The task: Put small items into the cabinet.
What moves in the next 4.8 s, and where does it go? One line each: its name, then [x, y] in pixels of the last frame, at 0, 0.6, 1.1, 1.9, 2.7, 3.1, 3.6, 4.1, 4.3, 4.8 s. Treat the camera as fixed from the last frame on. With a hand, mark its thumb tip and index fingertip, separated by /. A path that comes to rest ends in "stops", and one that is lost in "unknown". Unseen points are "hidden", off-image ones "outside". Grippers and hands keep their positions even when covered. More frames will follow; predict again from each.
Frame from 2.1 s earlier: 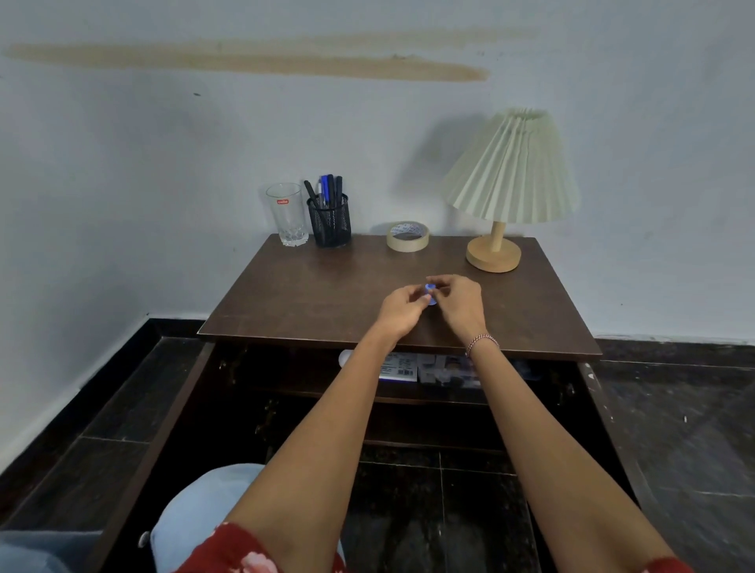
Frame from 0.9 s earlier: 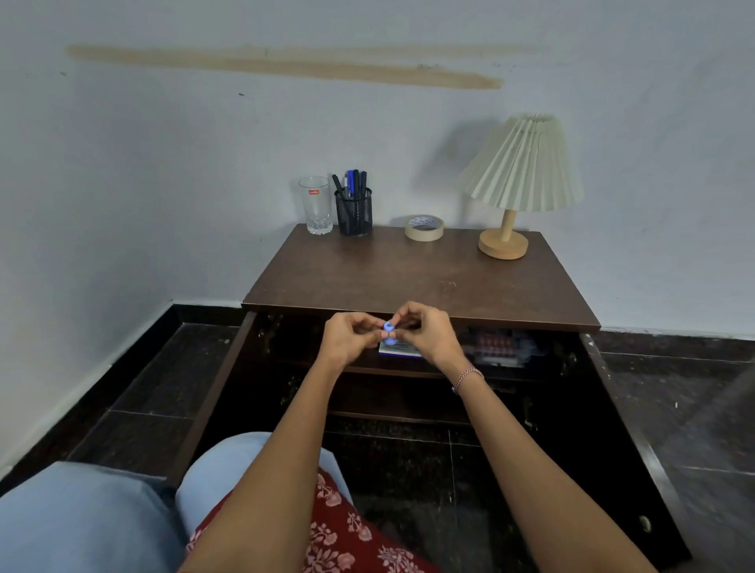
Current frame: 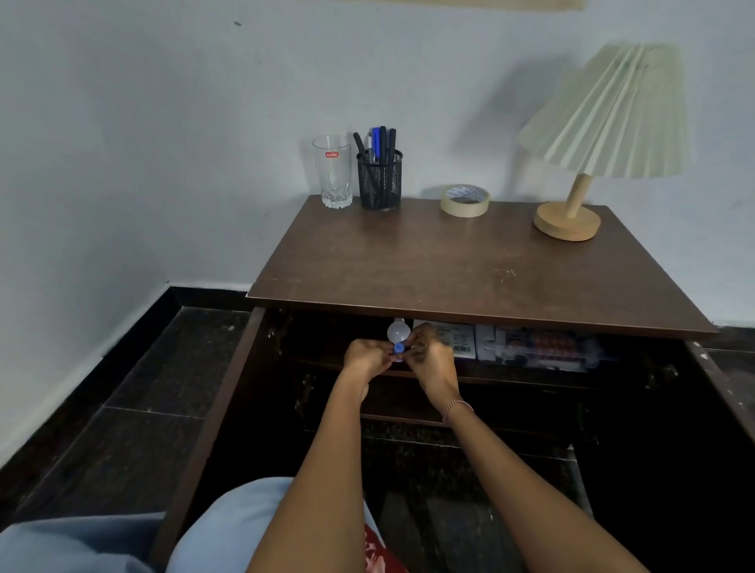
roll of masking tape: [465, 201] [465, 201] [465, 201] [465, 201] [465, 201] [465, 201] [460, 202] [460, 210] [456, 221] [435, 238]
left hand: [388, 355]/[396, 350] [384, 352]/[391, 347] [370, 355]/[378, 351] [385, 361]/[395, 354] [444, 221]/[449, 219] [455, 195]/[444, 210] [441, 189]/[439, 200] [437, 207]/[433, 207] [432, 221]/[429, 220] [409, 240]/[404, 244]
right hand: [404, 354]/[408, 340] [393, 358]/[403, 344] [407, 363]/[411, 353] [435, 351]/[437, 348] [510, 233]/[509, 226] [493, 215]/[494, 208] [486, 218]/[480, 201] [485, 205]/[486, 205] [481, 214]/[481, 213] [466, 235]/[466, 230]

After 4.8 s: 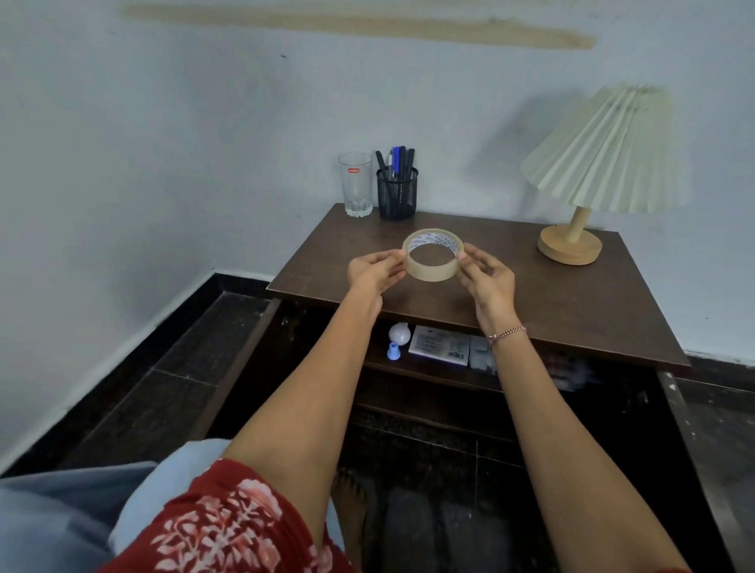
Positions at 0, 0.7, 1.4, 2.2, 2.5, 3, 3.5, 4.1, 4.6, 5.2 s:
roll of masking tape: [432, 254] [376, 309] [346, 357] [349, 357] [353, 354] [351, 347] [352, 334] [347, 332] [347, 341] [347, 341]
left hand: [405, 255]/[403, 257] [342, 321]/[338, 314] [317, 372]/[316, 363] [327, 368]/[325, 359] [323, 366]/[329, 360] [324, 358]/[330, 359] [333, 345]/[341, 344] [345, 345]/[342, 340] [301, 379]/[294, 345] [284, 379]/[255, 330]
right hand: [458, 255]/[463, 249] [400, 323]/[407, 313] [365, 365]/[372, 355] [363, 371]/[366, 356] [364, 372]/[367, 352] [356, 392]/[357, 358] [354, 376]/[353, 346] [363, 374]/[363, 345] [390, 388]/[392, 359] [474, 412]/[503, 367]

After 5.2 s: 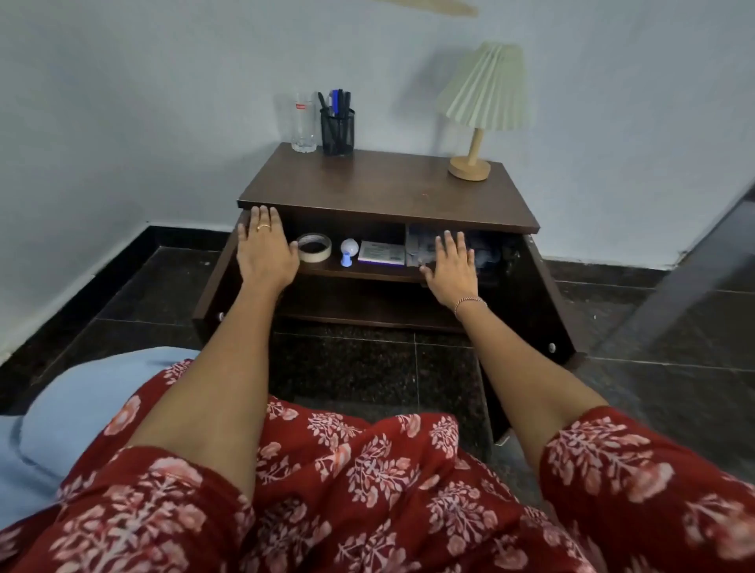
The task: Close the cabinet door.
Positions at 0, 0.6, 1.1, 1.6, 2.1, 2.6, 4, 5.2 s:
brown wooden cabinet door: [228, 295] [228, 295] [265, 309] [278, 318] [302, 320] [314, 310] [326, 276] [329, 265]
brown wooden cabinet door: [537, 325] [537, 325] [525, 353] [513, 353] [484, 335] [467, 328] [465, 289] [457, 275]
left hand: [292, 238]/[267, 202] [266, 273]/[234, 237] [261, 280]/[240, 245] [273, 277]/[262, 250] [307, 265]/[292, 251] [330, 258]/[319, 277] [367, 271]/[372, 273] [375, 253]/[379, 253]
right hand: [425, 263]/[443, 233] [505, 291]/[536, 258] [533, 291]/[558, 260] [528, 290]/[551, 265] [507, 275]/[520, 265] [476, 267]/[495, 281] [422, 270]/[413, 279] [414, 250]/[404, 257]

